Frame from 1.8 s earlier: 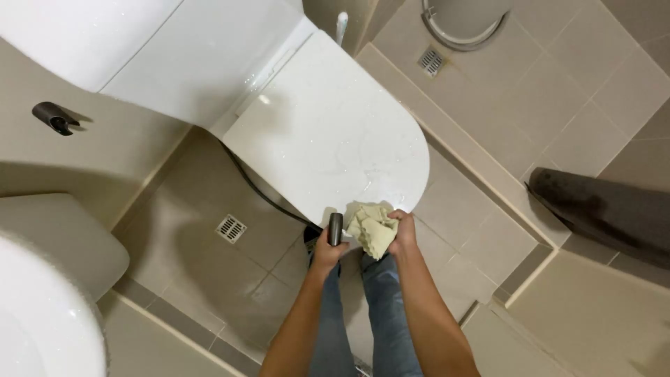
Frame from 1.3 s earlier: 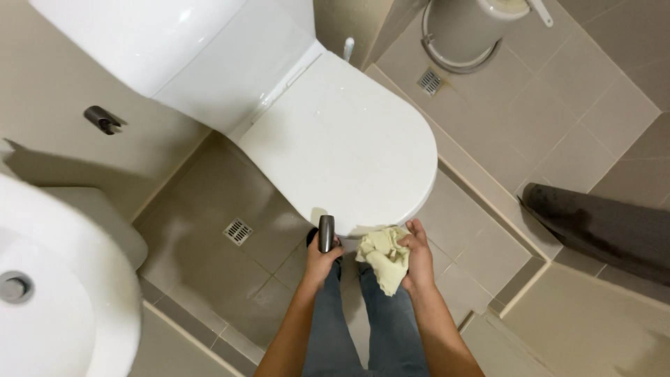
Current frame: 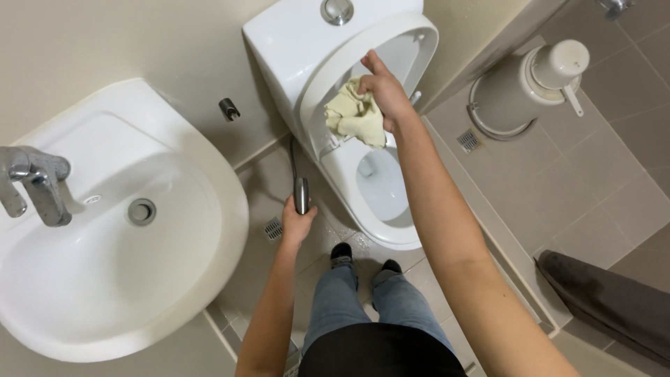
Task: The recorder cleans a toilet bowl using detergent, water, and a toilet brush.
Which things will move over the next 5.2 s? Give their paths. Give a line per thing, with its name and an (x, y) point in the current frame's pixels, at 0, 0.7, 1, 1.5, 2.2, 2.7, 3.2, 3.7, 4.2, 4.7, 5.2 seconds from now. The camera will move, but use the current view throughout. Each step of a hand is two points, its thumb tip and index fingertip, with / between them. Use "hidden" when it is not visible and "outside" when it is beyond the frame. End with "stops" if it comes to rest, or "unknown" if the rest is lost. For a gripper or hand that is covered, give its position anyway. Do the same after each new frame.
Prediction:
white toilet lid: (366, 75) (399, 185) stops
metal bidet sprayer: (301, 195) (313, 211) (315, 212) (331, 241) (367, 269) (385, 280) (402, 281) (433, 291) (444, 294) (442, 292) (436, 282)
pale yellow cloth: (355, 113) (383, 239) (391, 282) (415, 281) (464, 314) (462, 318) (464, 318) (463, 314) (468, 316) (466, 318) (464, 319)
left hand: (313, 211)/(301, 192) (325, 216)/(316, 222) (326, 218)/(316, 226) (340, 246)/(331, 253) (374, 275)/(364, 282) (394, 286)/(381, 292) (413, 292)/(397, 294) (443, 303)/(424, 303) (456, 305)/(432, 303) (452, 305)/(428, 300) (446, 295)/(424, 292)
right hand: (361, 92)/(371, 53) (383, 223)/(379, 203) (393, 269)/(389, 249) (418, 270)/(416, 246) (465, 301)/(462, 280) (464, 303)/(460, 281) (465, 304)/(461, 284) (460, 296)/(460, 279) (466, 298)/(466, 282) (466, 300)/(466, 282) (466, 304)/(467, 287)

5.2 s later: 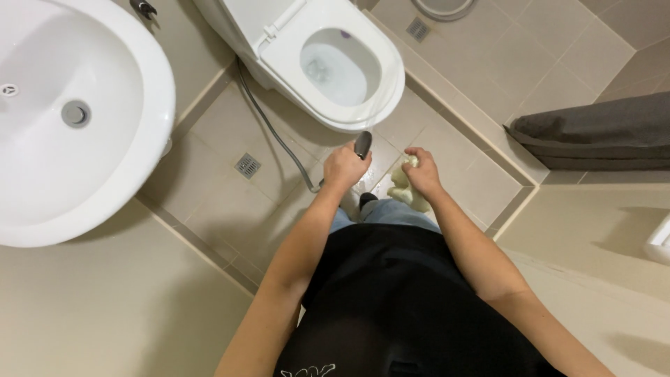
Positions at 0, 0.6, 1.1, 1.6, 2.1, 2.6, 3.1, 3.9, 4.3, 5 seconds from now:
metal bidet sprayer: (362, 145) (331, 128) (323, 126) (322, 128) (336, 142) (328, 152) (325, 153) (333, 158) (326, 157) (361, 152)
pale yellow cloth: (404, 183) (403, 189) (402, 190) (402, 192) (401, 191) (400, 192) (400, 191) (400, 194) (403, 195) (407, 196)
left hand: (371, 153)/(355, 159) (341, 136)/(327, 142) (334, 135)/(322, 142) (332, 136)/(321, 144) (344, 151)/(332, 157) (333, 161)/(323, 168) (329, 164)/(319, 169) (333, 170)/(325, 174) (328, 169)/(319, 173) (365, 166)/(354, 166)
right hand: (404, 167)/(406, 153) (403, 172)/(405, 157) (399, 173)/(402, 159) (399, 176)/(401, 161) (399, 176)/(401, 161) (399, 176)/(401, 163) (399, 176)/(401, 162) (399, 178)/(401, 164) (402, 181)/(404, 167) (406, 181)/(409, 167)

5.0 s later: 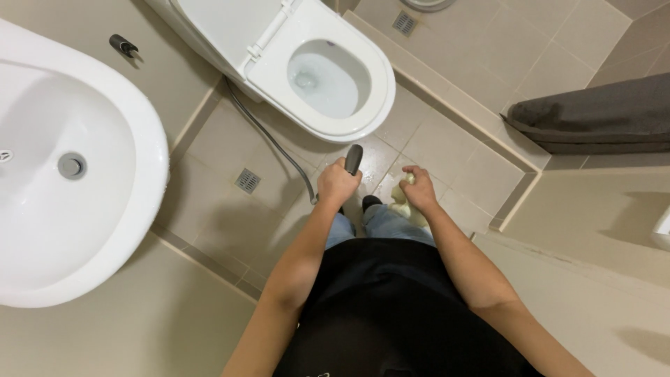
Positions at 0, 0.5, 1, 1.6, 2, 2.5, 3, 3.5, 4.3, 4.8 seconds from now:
white toilet seat: (325, 75) (325, 75) (325, 75) (321, 73) (329, 77) (336, 77) (329, 72) (319, 60) (273, 9) outside
metal bidet sprayer: (353, 159) (306, 163) (313, 161) (326, 139) (325, 145) (328, 150) (331, 153) (318, 136) (249, 90) (191, 54)
pale yellow cloth: (404, 199) (408, 194) (430, 183) (416, 141) (377, 161) (380, 158) (386, 149) (371, 131) (318, 80) (260, 31)
left hand: (357, 173)/(347, 173) (316, 169)/(310, 171) (323, 167)/(315, 166) (339, 131)/(329, 143) (338, 134)/(327, 147) (340, 141)/(332, 153) (343, 149)/(330, 153) (335, 134)/(318, 135) (282, 79)/(258, 94) (223, 46)/(202, 60)
right hand: (401, 184)/(404, 170) (403, 174)/(404, 166) (403, 162)/(408, 160) (375, 139)/(380, 127) (349, 138)/(364, 131) (351, 142)/(363, 126) (353, 150)/(356, 121) (339, 136)/(338, 105) (304, 64)/(308, 54) (224, 5)/outside

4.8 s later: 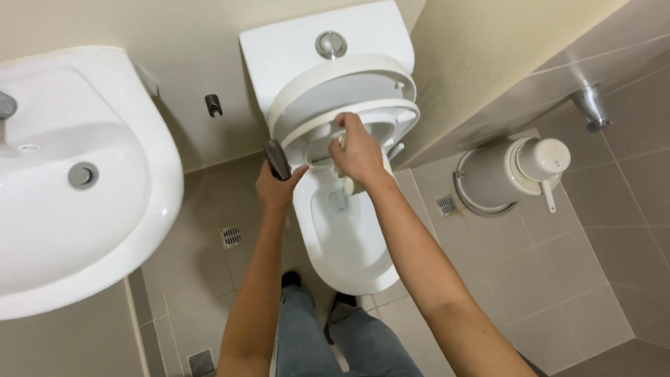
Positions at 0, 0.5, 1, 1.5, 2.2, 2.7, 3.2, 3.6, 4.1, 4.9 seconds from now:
white toilet seat: (351, 131) (306, 101) (272, 96) stops
metal bidet sprayer: (276, 159) (259, 156) (256, 171) (241, 162) (204, 112) (210, 105) (214, 111) (219, 113) (187, 105) (187, 105)
pale yellow cloth: (354, 176) (298, 135) (276, 159) (254, 190) (250, 126) (247, 123) (247, 132) (252, 139) (190, 124) (234, 72)
left hand: (310, 167)/(282, 165) (281, 170)/(263, 168) (275, 183)/(262, 180) (249, 179)/(238, 163) (196, 115)/(194, 94) (249, 170)/(248, 162) (250, 181)/(252, 172) (253, 187)/(254, 181) (251, 167)/(218, 152) (255, 116)/(227, 97)
right hand: (335, 144)/(339, 124) (300, 117)/(305, 95) (297, 145)/(303, 107) (267, 179)/(267, 156) (216, 128)/(232, 116) (219, 117)/(234, 108) (219, 124)/(236, 118) (224, 127)/(240, 123) (223, 137)/(236, 116) (284, 118)/(281, 96)

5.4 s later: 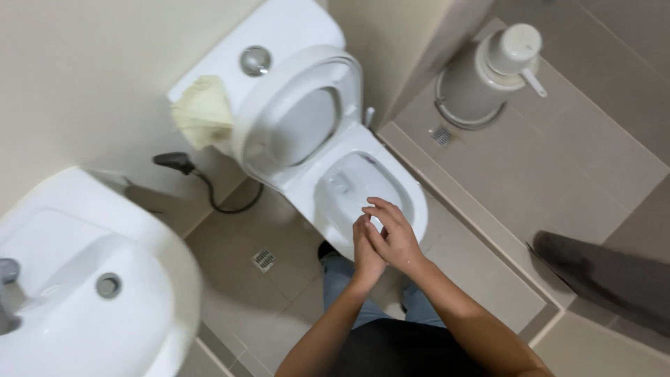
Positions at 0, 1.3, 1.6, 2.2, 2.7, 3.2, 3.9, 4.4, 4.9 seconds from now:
white plastic water dipper: (513, 49) (513, 49) (513, 49) (513, 49) (513, 49) (459, 175) (492, 186) (465, 190) (411, 219)
left hand: (391, 234)/(369, 213) (562, 208)/(547, 197) (538, 200)/(525, 193) (484, 216)/(476, 212) (475, 219)/(469, 217) (474, 223)/(468, 223) (483, 227)/(480, 221) (502, 226)/(501, 229) (459, 245)/(464, 251)
right hand: (368, 225)/(363, 211) (600, 240)/(594, 230) (596, 222)/(595, 214) (491, 218)/(492, 214) (458, 223)/(464, 219) (479, 203)/(476, 208) (526, 233)/(533, 231) (505, 238)/(514, 234) (472, 261)/(464, 243)

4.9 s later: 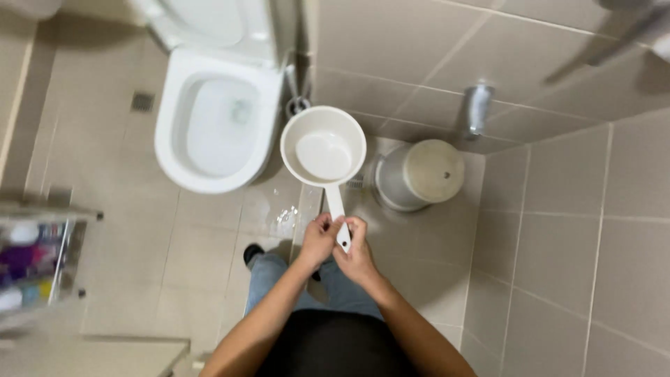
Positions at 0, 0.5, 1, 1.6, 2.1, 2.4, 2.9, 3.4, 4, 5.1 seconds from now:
white plastic water dipper: (323, 147) outside outside outside outside outside outside outside outside outside
left hand: (341, 219)/(339, 229) (213, 161)/(229, 167) (109, 134)/(143, 131) outside outside outside outside outside outside outside
right hand: (335, 243)/(346, 220) (205, 154)/(206, 139) (57, 134)/(53, 131) outside outside outside outside outside outside outside

